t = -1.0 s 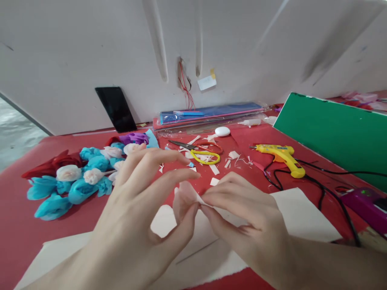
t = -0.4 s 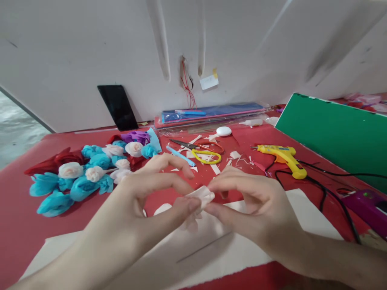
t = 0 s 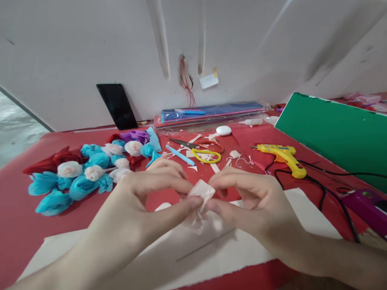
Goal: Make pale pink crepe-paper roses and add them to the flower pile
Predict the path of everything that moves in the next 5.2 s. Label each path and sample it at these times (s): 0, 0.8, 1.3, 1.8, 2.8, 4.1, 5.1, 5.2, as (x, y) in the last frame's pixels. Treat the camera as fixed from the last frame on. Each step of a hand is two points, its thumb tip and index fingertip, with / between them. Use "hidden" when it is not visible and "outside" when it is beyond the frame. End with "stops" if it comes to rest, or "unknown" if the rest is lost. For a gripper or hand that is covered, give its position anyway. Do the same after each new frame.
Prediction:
pale pink crepe-paper rose: (198, 203) (197, 204) (204, 200) (204, 201) (191, 204) (232, 241) (223, 252) (222, 250)
left hand: (200, 192)/(199, 221) (195, 195)/(199, 210) (197, 192)/(202, 210) (181, 193)/(189, 214) (180, 200)/(195, 204) (214, 224)/(213, 234) (209, 225)/(226, 248) (205, 224)/(230, 237)
right hand: (206, 205)/(204, 207) (201, 202)/(204, 200) (199, 203)/(208, 204) (199, 191)/(203, 205) (200, 212)/(202, 222) unknown

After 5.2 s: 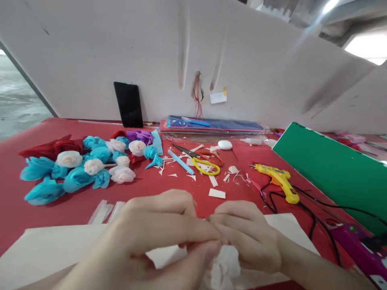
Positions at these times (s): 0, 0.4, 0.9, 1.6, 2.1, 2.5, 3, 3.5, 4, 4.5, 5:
pale pink crepe-paper rose: (223, 266) (220, 244) (230, 231) (227, 235) (222, 237) (218, 242) (217, 237) (216, 237) (213, 205) (210, 207) (213, 209)
left hand: (209, 236)/(233, 253) (192, 217)/(210, 207) (205, 218)/(196, 242) (215, 212)/(216, 225) (206, 215)/(217, 234) (210, 222)/(209, 246) (215, 233)/(213, 241) (217, 233)/(218, 244) (191, 180)/(199, 198) (203, 189)/(203, 212) (204, 198)/(208, 207)
right hand: (215, 241)/(210, 238) (222, 235)/(208, 232) (227, 232)/(220, 236) (222, 235)/(215, 232) (219, 235)/(211, 235) (216, 235)/(208, 239) (216, 235)/(212, 244) (215, 231)/(203, 236) (216, 212)/(218, 227) (217, 215)/(213, 227) (219, 218)/(210, 224)

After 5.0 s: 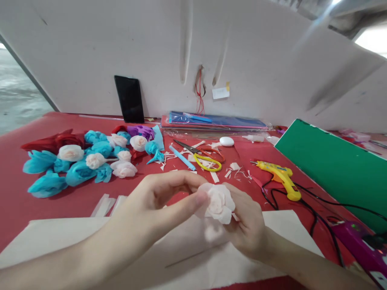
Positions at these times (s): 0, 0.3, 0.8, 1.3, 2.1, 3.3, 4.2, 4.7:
pale pink crepe-paper rose: (216, 204) (214, 205) (213, 209) (216, 205) (218, 173) (208, 195) (212, 167) (211, 181)
left hand: (206, 192)/(211, 202) (198, 190)/(210, 197) (211, 196)/(214, 206) unknown
right hand: (221, 213)/(212, 219) (222, 214)/(213, 221) (217, 214)/(216, 228) (220, 209)/(215, 222) (214, 185)/(211, 205) (209, 209)/(206, 245) (212, 183)/(216, 214) (209, 191)/(202, 221)

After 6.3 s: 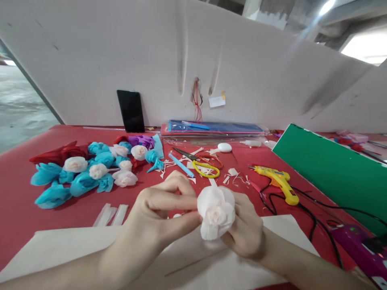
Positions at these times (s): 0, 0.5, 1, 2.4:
pale pink crepe-paper rose: (216, 213) (212, 172) (202, 181) (201, 188)
left hand: (213, 212)/(216, 221) (201, 183)/(208, 194) (204, 190)/(212, 224) (205, 198)/(201, 227)
right hand: (211, 213)/(202, 226) (205, 186)/(202, 211) (206, 195)/(208, 222) (197, 202)/(188, 225)

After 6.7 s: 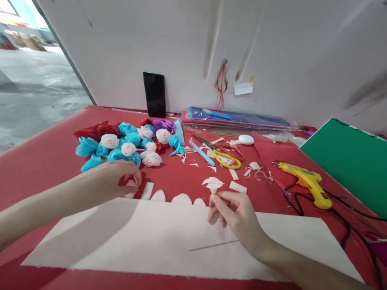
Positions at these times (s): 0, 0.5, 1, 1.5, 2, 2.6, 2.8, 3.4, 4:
pale pink crepe-paper rose: (213, 184) (213, 184) (213, 184) (259, 165) (276, 153) (262, 157) (261, 158) (258, 164) (264, 163)
pale pink crepe-paper strip: (131, 188) (131, 186) (143, 162) (212, 169) (246, 150) (236, 153) (245, 161) (247, 142) (308, 164)
left hand: (133, 183)/(134, 187) (143, 176)/(140, 178) (137, 152)/(129, 152) (210, 170)/(204, 156) (256, 159)/(246, 142) (249, 159)/(243, 152) (252, 165)/(233, 155) (255, 173)/(270, 192) (270, 178)/(258, 204)
right hand: (211, 196)/(212, 215) (211, 196)/(212, 214) (210, 194)/(211, 211) (248, 183)/(244, 218) (260, 169)/(255, 196) (251, 170)/(244, 192) (250, 172)/(239, 193) (250, 180)/(239, 200) (257, 180)/(258, 210)

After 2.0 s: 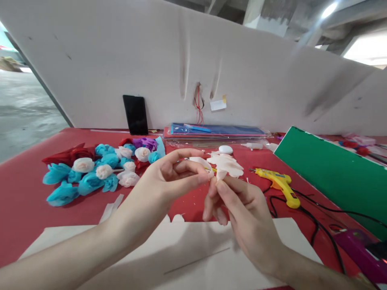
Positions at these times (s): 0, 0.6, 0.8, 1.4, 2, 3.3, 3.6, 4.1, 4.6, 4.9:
pale pink crepe-paper rose: (224, 165) (219, 169) (218, 170) (215, 175) (213, 175) (210, 179) (207, 176) (205, 172) (206, 175) (209, 183)
pale pink crepe-paper strip: (201, 164) (197, 167) (205, 174) (205, 157) (242, 173) (233, 185) (231, 184) (234, 177) (242, 184) (248, 192)
left hand: (210, 172)/(203, 157) (208, 171)/(205, 165) (210, 177)/(196, 169) (212, 183)/(220, 199) (214, 188)/(209, 212) (216, 193)/(205, 218) (211, 184)/(207, 216) (208, 182)/(212, 196) (208, 184)/(217, 185) (212, 192)/(221, 186)
right hand: (213, 180)/(208, 204) (211, 181)/(205, 202) (209, 183)/(200, 203) (211, 190)/(202, 210) (207, 190)/(209, 217) (206, 190)/(204, 219) (204, 188)/(201, 221) (197, 201)/(210, 181) (209, 188)/(209, 194) (216, 192)/(215, 200)

